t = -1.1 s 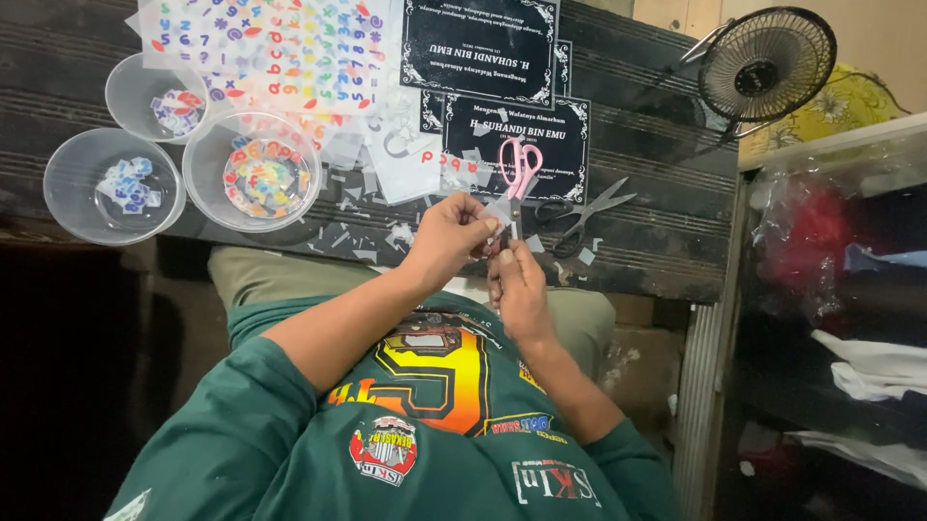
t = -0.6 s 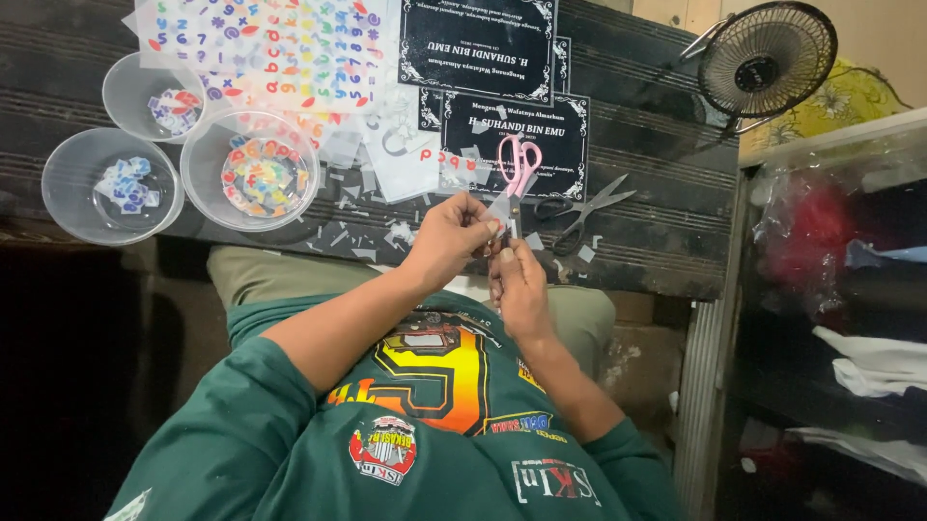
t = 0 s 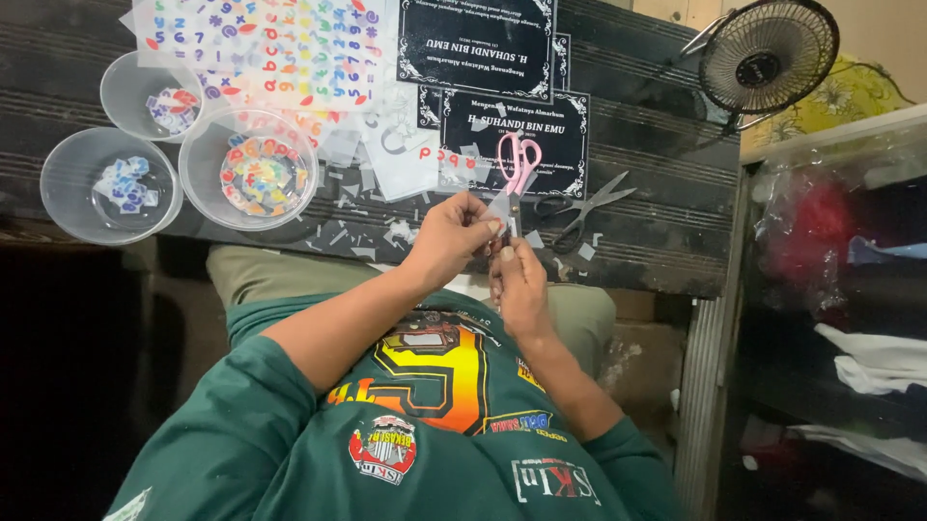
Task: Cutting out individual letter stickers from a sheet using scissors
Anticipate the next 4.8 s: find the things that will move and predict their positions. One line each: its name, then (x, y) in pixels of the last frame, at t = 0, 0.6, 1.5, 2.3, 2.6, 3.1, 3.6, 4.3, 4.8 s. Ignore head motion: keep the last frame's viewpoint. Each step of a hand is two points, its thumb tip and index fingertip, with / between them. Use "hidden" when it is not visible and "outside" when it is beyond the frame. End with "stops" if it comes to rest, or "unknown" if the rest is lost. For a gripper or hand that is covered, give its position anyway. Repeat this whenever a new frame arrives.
small metal scissors: (495, 249) (495, 249) (496, 251) (495, 263) (494, 269) (492, 258) stops
left hand: (492, 227)/(490, 225) (493, 228)/(491, 224) (494, 233)/(492, 229) (483, 219)/(482, 213) (481, 209)/(482, 207) (489, 220)/(487, 216) (495, 230)/(492, 226) stops
right hand: (508, 245)/(490, 261) (507, 245)/(490, 264) (509, 247)/(492, 268) (506, 260)/(481, 255) (502, 264)/(473, 263) (502, 251)/(481, 276) stops

